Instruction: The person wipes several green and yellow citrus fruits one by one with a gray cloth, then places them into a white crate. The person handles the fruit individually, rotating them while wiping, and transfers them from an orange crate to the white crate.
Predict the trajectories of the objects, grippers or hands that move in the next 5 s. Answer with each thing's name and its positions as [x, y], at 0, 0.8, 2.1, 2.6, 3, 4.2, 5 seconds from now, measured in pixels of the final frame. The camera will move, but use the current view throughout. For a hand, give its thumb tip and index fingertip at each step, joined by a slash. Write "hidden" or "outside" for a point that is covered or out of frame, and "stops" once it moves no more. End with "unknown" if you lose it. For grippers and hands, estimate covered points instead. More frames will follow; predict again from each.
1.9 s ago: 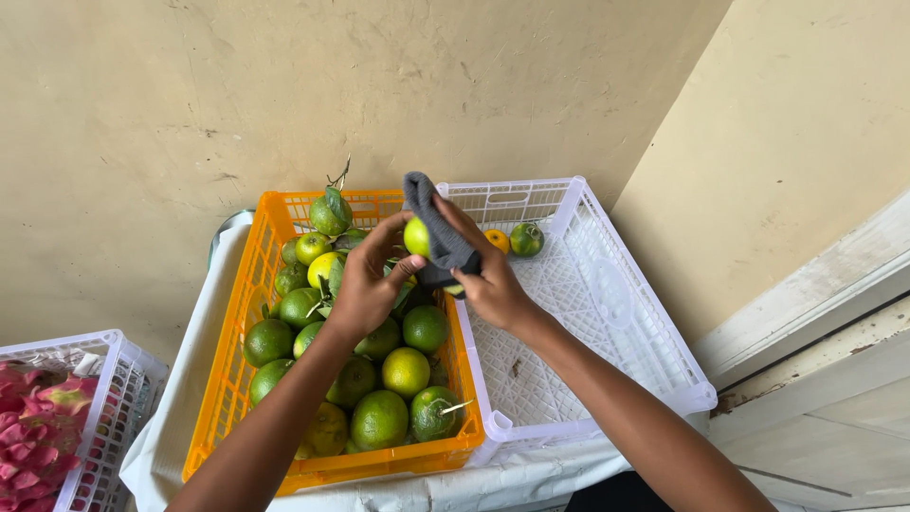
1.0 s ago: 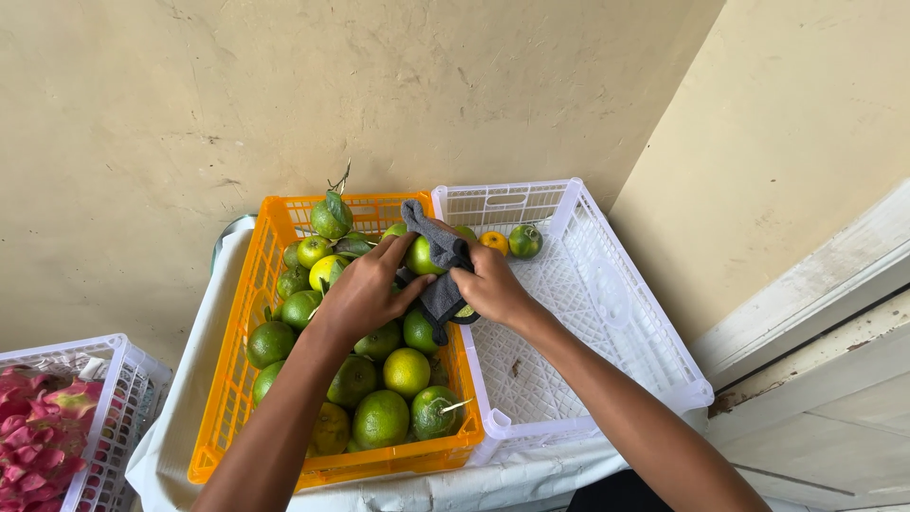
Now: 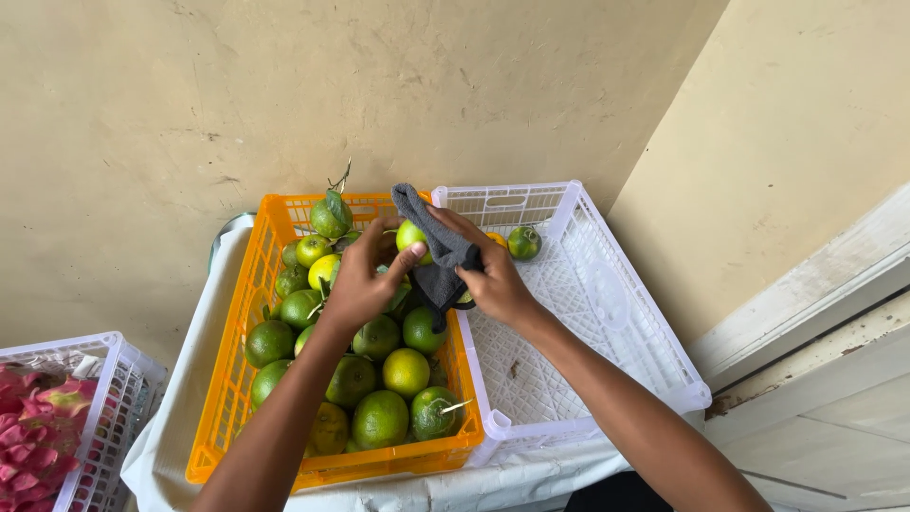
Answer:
gray cloth: [442, 252] [422, 227] [463, 239] [423, 225] [446, 232] [463, 270] [457, 278]
small yellow-green citrus fruit: [415, 239] hidden [426, 233] [428, 235] [429, 236] [447, 250] [437, 254]
left hand: [424, 249]/[412, 224] [410, 238]/[433, 232] [435, 252]/[426, 220] [399, 229]/[410, 227] [435, 248]/[422, 228] [436, 269]/[451, 263] [439, 265]/[432, 227]
right hand: [458, 264]/[430, 207] [450, 264]/[405, 233] [477, 263]/[466, 250] [429, 289]/[400, 237] [448, 249]/[430, 213] [470, 229]/[456, 225] [455, 241]/[454, 219]

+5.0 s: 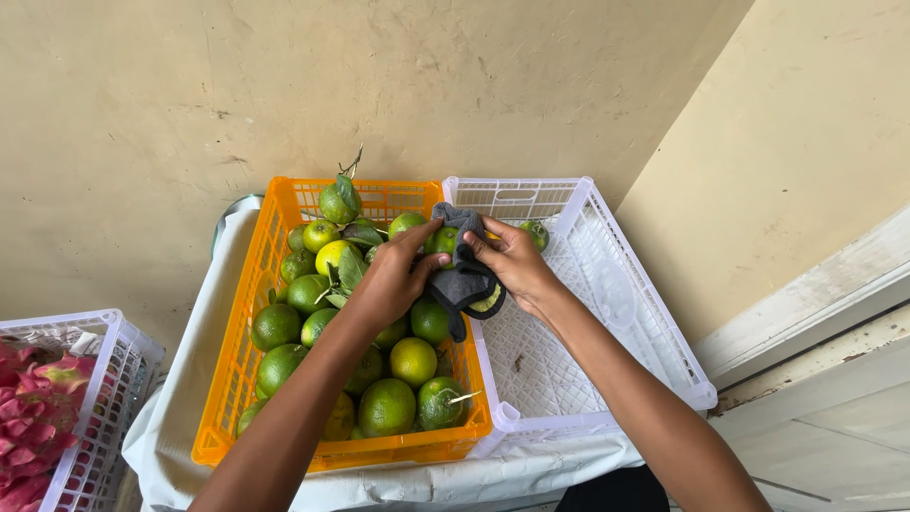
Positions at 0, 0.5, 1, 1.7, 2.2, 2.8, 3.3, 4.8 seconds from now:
gray cloth: [464, 270] [432, 249] [475, 258] [500, 291] [498, 297] [487, 228] [494, 250] [652, 351]
small yellow-green citrus fruit: [445, 245] [445, 240] [446, 234] [457, 236] [457, 245] [440, 227] [461, 239] [568, 238]
left hand: [447, 257]/[442, 218] [436, 269]/[410, 222] [450, 254]/[425, 208] [459, 265]/[441, 218] [462, 265]/[460, 217] [445, 241]/[430, 199] [472, 262]/[452, 212] [554, 243]/[573, 228]
right hand: [464, 233]/[463, 210] [435, 279]/[417, 263] [462, 226]/[460, 199] [461, 245]/[452, 233] [469, 241]/[459, 237] [477, 241]/[481, 200] [499, 229]/[494, 220] [670, 359]/[667, 343]

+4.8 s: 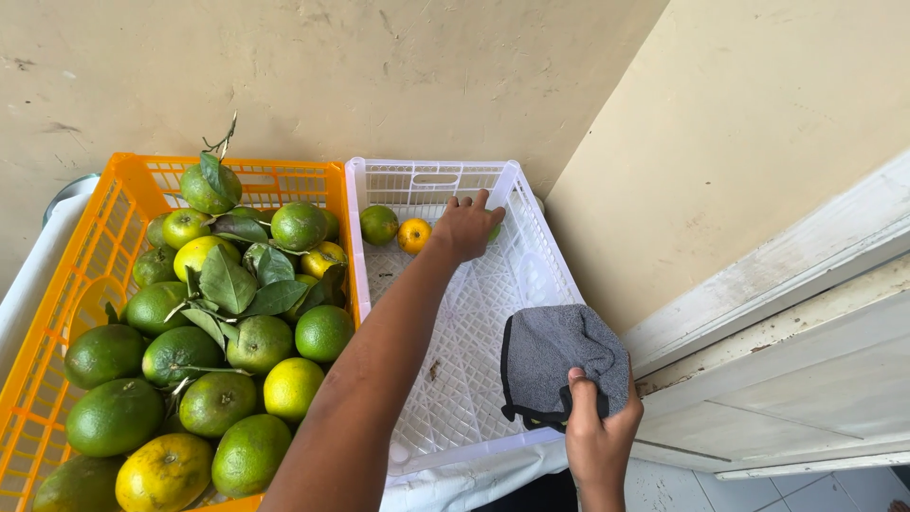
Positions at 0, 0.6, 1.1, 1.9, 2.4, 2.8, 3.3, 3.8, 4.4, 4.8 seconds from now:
gray cloth: [563, 364] [562, 365] [562, 367] [542, 357] [540, 362] [543, 362] [404, 319] [384, 280] [366, 220] [374, 286]
dull green citrus fruit: [299, 226] [299, 226] [299, 226] [299, 226] [289, 214] [346, 238] [363, 257] [379, 275] [333, 224] [351, 229]
left hand: [476, 233]/[497, 215] [437, 238]/[460, 201] [444, 230]/[448, 194] [309, 253]/[288, 211] [300, 241]/[274, 195] [314, 225]/[350, 216] [394, 299]/[419, 271] [362, 266]/[398, 252] [338, 241]/[317, 195] [350, 270]/[339, 201]
right hand: [581, 373]/[579, 354] [578, 373]/[577, 354] [581, 373]/[585, 350] [554, 363]/[572, 341] [548, 372]/[571, 343] [555, 368]/[585, 342] [383, 365]/[393, 309] [380, 311]/[378, 249] [355, 234]/[350, 219] [355, 249]/[363, 251]

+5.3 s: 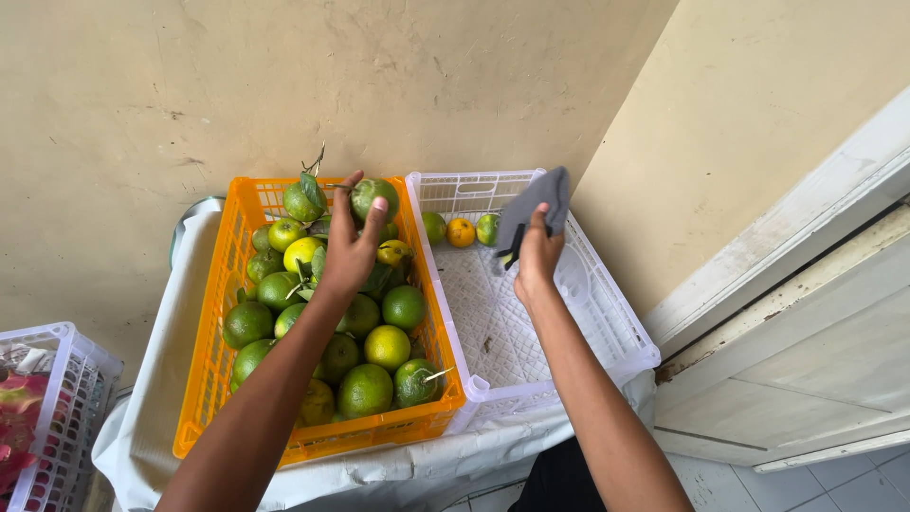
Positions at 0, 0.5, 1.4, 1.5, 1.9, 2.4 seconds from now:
gray cloth: [530, 218] [418, 220] [450, 241] [450, 240] [442, 251] [451, 234]
dull green citrus fruit: [374, 201] [396, 205] [434, 213] [430, 213] [417, 223] [345, 183]
left hand: [376, 200]/[360, 174] [382, 211]/[416, 197] [429, 228]/[428, 189] [419, 226]/[417, 189] [430, 240]/[409, 190] [354, 191]/[324, 175]
right hand: [539, 198]/[543, 206] [406, 260]/[401, 210] [476, 205]/[450, 202] [474, 207]/[451, 204] [451, 226]/[451, 212] [460, 224]/[451, 214]

